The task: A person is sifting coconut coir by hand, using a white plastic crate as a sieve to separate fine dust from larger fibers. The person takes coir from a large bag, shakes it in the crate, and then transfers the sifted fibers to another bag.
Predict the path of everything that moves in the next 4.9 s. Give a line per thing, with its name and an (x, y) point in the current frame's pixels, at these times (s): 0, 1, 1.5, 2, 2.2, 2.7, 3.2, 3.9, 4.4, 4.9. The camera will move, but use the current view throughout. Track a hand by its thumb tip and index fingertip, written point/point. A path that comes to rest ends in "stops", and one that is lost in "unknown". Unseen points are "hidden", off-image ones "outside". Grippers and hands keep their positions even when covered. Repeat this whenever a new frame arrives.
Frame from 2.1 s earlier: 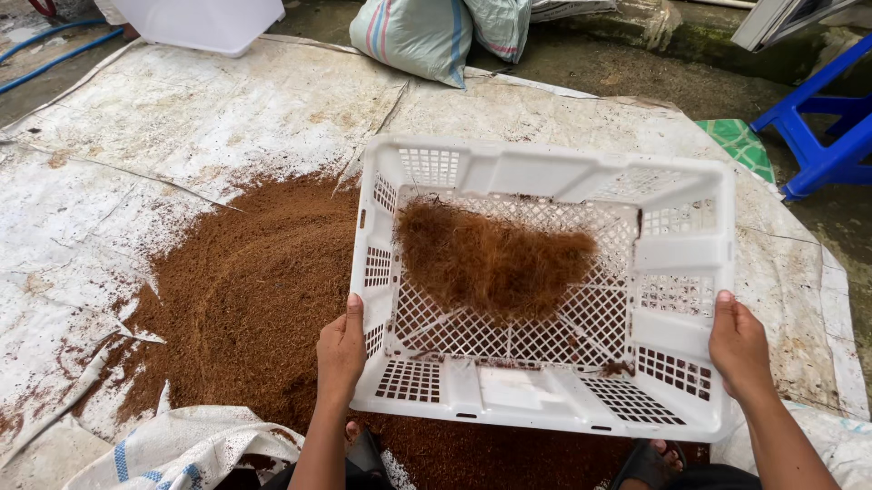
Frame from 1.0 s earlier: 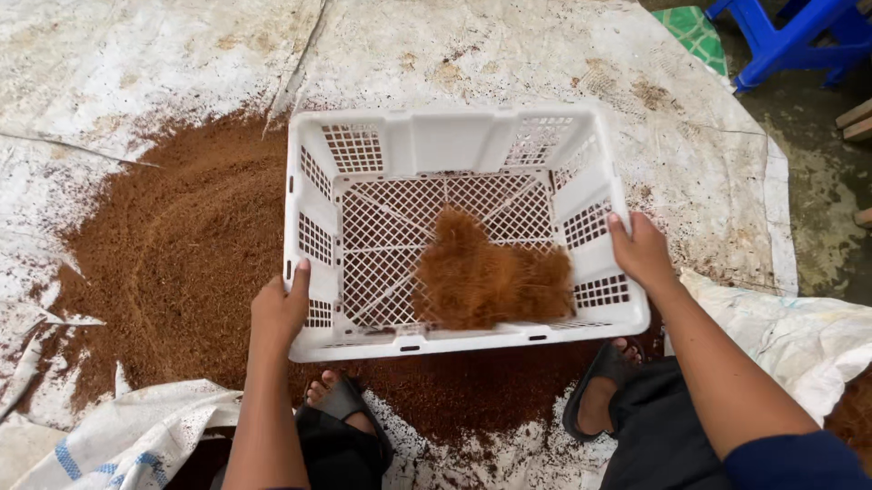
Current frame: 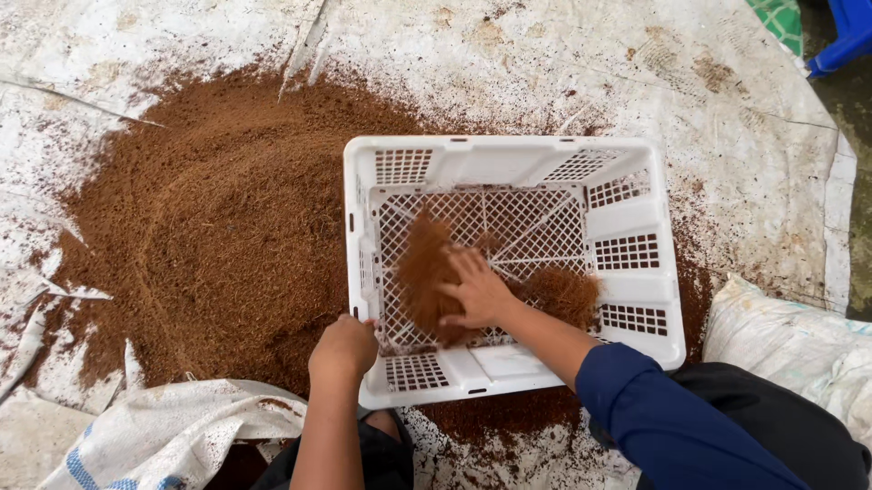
white plastic crate: (507, 268) (507, 273) (509, 265) (523, 263) (524, 260) (526, 259) (526, 268) (521, 272) (526, 266) (527, 268)
clump of coarse coir fibers: (470, 283) (483, 283) (427, 293) (429, 284) (433, 296) (433, 279) (470, 255) (471, 242) (431, 264) (426, 311)
left hand: (368, 329)/(350, 346) (376, 329)/(358, 347) (382, 340)/(369, 352) (396, 340)/(380, 349) (399, 344)/(388, 357) (387, 353)/(373, 346) (385, 349)/(369, 348) (389, 346)/(362, 335) (398, 339)/(366, 336) (396, 343)/(369, 335)
right hand: (435, 334)/(435, 293) (486, 273)/(497, 250) (448, 332)/(445, 300) (455, 254)/(485, 222) (406, 276)/(431, 219) (437, 287)/(438, 249) (486, 250)/(492, 231) (484, 239)/(514, 236) (422, 297)/(444, 230) (425, 343)/(428, 319)

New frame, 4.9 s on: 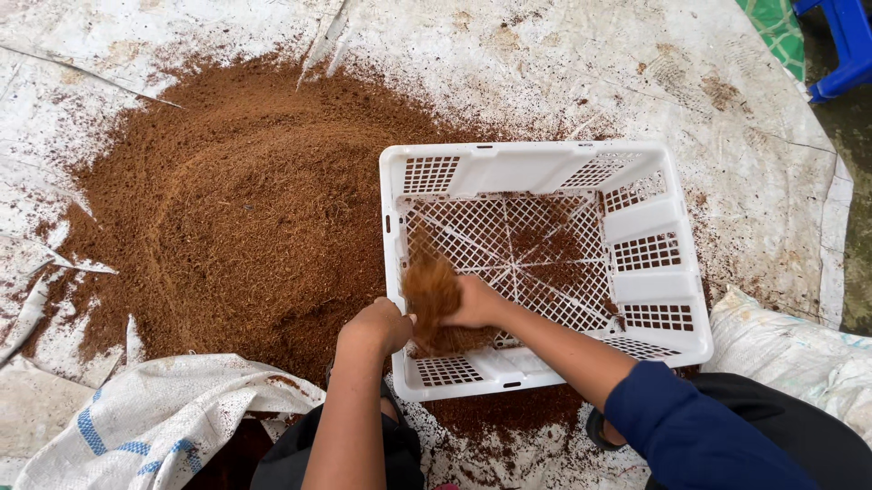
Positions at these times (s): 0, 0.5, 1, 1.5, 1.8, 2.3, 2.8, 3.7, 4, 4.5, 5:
clump of coarse coir fibers: (436, 302) (435, 293) (441, 281) (567, 227) (578, 220) (610, 218) (588, 236) outside outside hidden hidden
left hand: (408, 329)/(380, 321) (414, 327)/(383, 323) (406, 336)/(375, 320) (534, 281)/(480, 238) (583, 295)/(520, 219) (581, 294)/(533, 214) (606, 318)/(575, 265) (828, 386)/(817, 340) outside (563, 288)/(521, 249) (387, 269)/(391, 296)
right hand: (433, 333)/(437, 311) (415, 337)/(414, 270) (436, 302)/(433, 271) (589, 190)/(586, 202) (593, 213)/(595, 194) (624, 238)/(613, 228) (611, 234)/(576, 236) outside outside outside (676, 286)/(682, 292)

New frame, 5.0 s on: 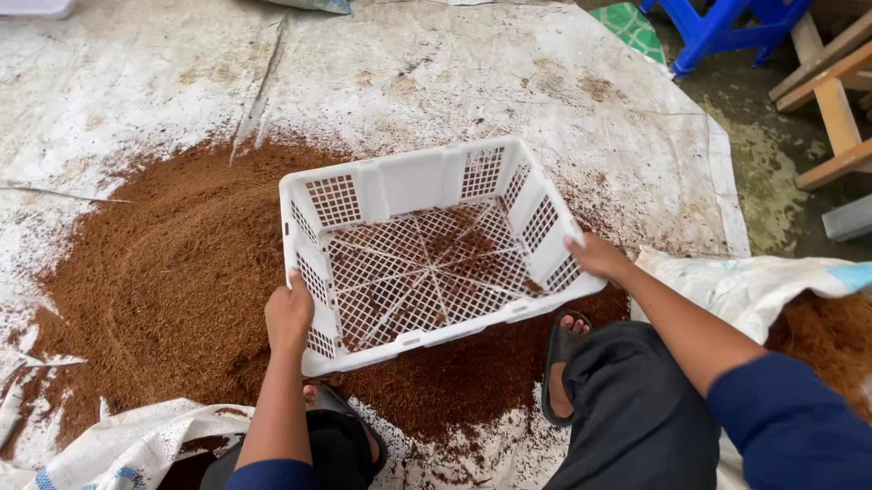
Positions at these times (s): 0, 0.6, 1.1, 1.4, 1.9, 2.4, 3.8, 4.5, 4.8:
white plastic crate: (433, 259) (424, 226) (422, 230) (417, 223) (418, 209) (402, 251) (414, 272) (413, 276) (406, 273)
left hand: (294, 283)/(309, 309) (257, 280)/(281, 308) (257, 283)/(282, 317) (255, 277)/(282, 313) (255, 287)/(280, 327) (267, 283)/(279, 325) (310, 360)/(314, 357) (312, 356)/(313, 346) (313, 346)/(316, 344)
right hand: (556, 247)/(573, 253) (611, 230)/(623, 243) (612, 230)/(623, 250) (607, 232)/(613, 250) (618, 226)/(630, 245) (567, 257)/(583, 259) (479, 269)/(473, 271) (440, 227)/(433, 223) (428, 245)/(424, 238)

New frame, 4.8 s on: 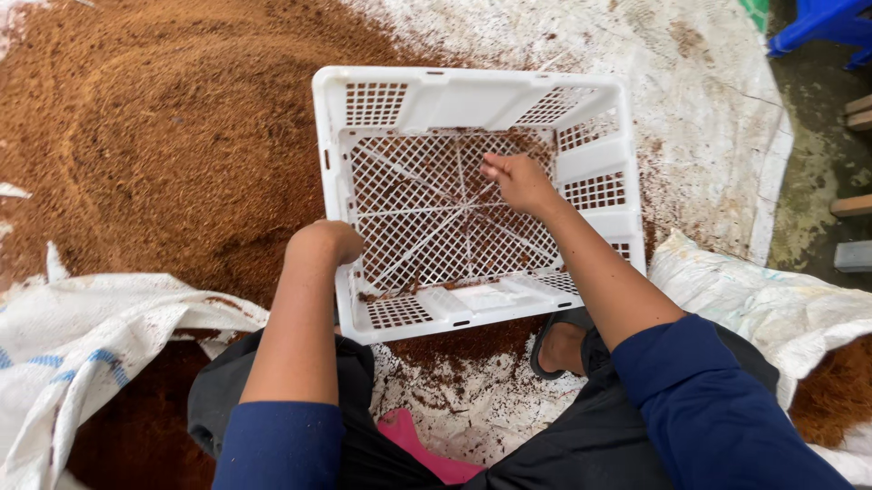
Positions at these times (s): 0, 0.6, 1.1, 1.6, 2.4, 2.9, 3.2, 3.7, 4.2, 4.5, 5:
white plastic crate: (474, 204) (482, 196) (479, 200) (486, 197) (458, 204) (499, 201) stops
left hand: (339, 259)/(337, 255) (348, 263)/(345, 255) (347, 259)/(341, 252) (349, 277)/(345, 260) (386, 257)/(347, 247) (430, 267)/(441, 233) (459, 239)/(449, 216) (176, 470)/(181, 457) (128, 401)/(150, 380) (230, 401)/(219, 400) (173, 393)/(163, 400)
right hand: (493, 174)/(486, 165) (466, 225)/(462, 223) (422, 256)/(406, 256) (347, 300)/(350, 288) (812, 277)/(776, 270) outside outside (204, 449)/(187, 437) (261, 407)/(301, 392) (228, 416)/(281, 385) (219, 397)/(270, 382)

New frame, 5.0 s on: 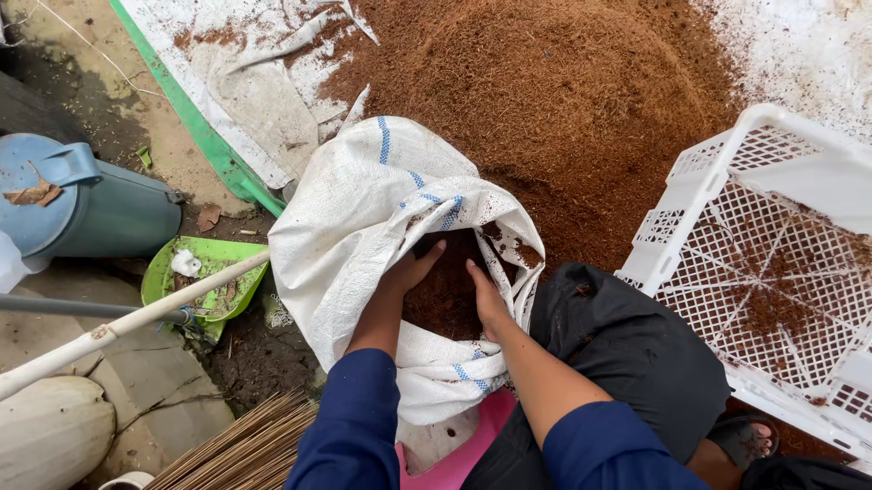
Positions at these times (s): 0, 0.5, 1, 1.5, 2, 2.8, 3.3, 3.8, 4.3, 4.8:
double handful of unsifted coir: hidden (441, 298) (445, 309) (456, 293) (556, 246) outside outside outside outside outside
left hand: (451, 235)/(411, 234) (466, 230)/(425, 232) (458, 255)/(434, 264) (444, 244)/(428, 258) (555, 160)/(491, 182) outside/(845, 219) outside/(866, 222) outside/(786, 203) outside outside/(837, 182)
right hand: (464, 261)/(476, 278) (460, 264)/(469, 277) (461, 256)/(464, 275) (470, 246)/(468, 263) (577, 184)/(566, 203) outside outside outside outside outside

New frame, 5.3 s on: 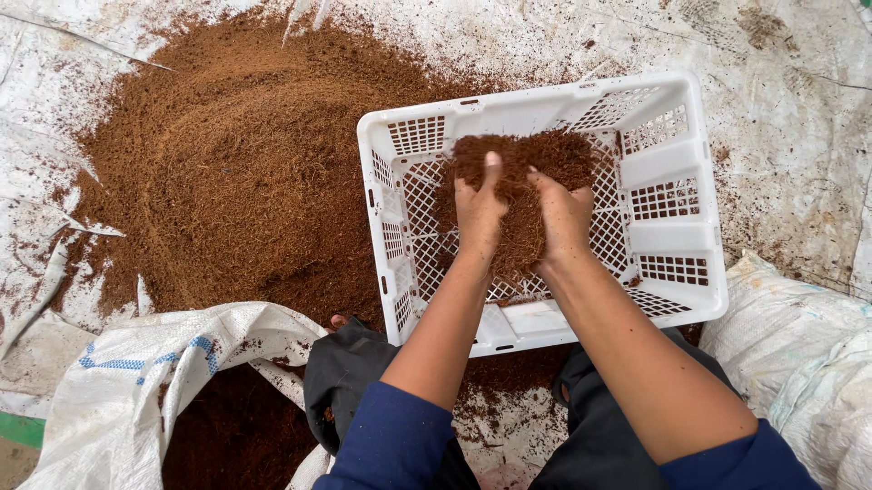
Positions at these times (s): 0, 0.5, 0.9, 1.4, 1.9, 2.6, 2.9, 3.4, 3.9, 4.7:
double handful of unsifted coir: (519, 191) (516, 194) (522, 195) (505, 204) (528, 194) (536, 204) (530, 213) (532, 216) (532, 215) (514, 225)
left hand: (507, 162)/(484, 160) (463, 159)/(462, 197) (496, 154)/(499, 169) (487, 164)/(513, 176) (505, 146)/(542, 165) (538, 168)/(535, 164) (547, 181)/(556, 182) (526, 188)/(545, 188) (537, 186)/(530, 177) (498, 179)/(487, 216)
right hand: (521, 170)/(557, 188) (532, 163)/(566, 191) (543, 137)/(555, 169) (501, 182)/(509, 172) (518, 194)/(518, 178) (545, 186)/(552, 153) (558, 141)/(543, 182) (535, 219)/(518, 180) (560, 182)/(552, 188) (561, 175)/(555, 215)

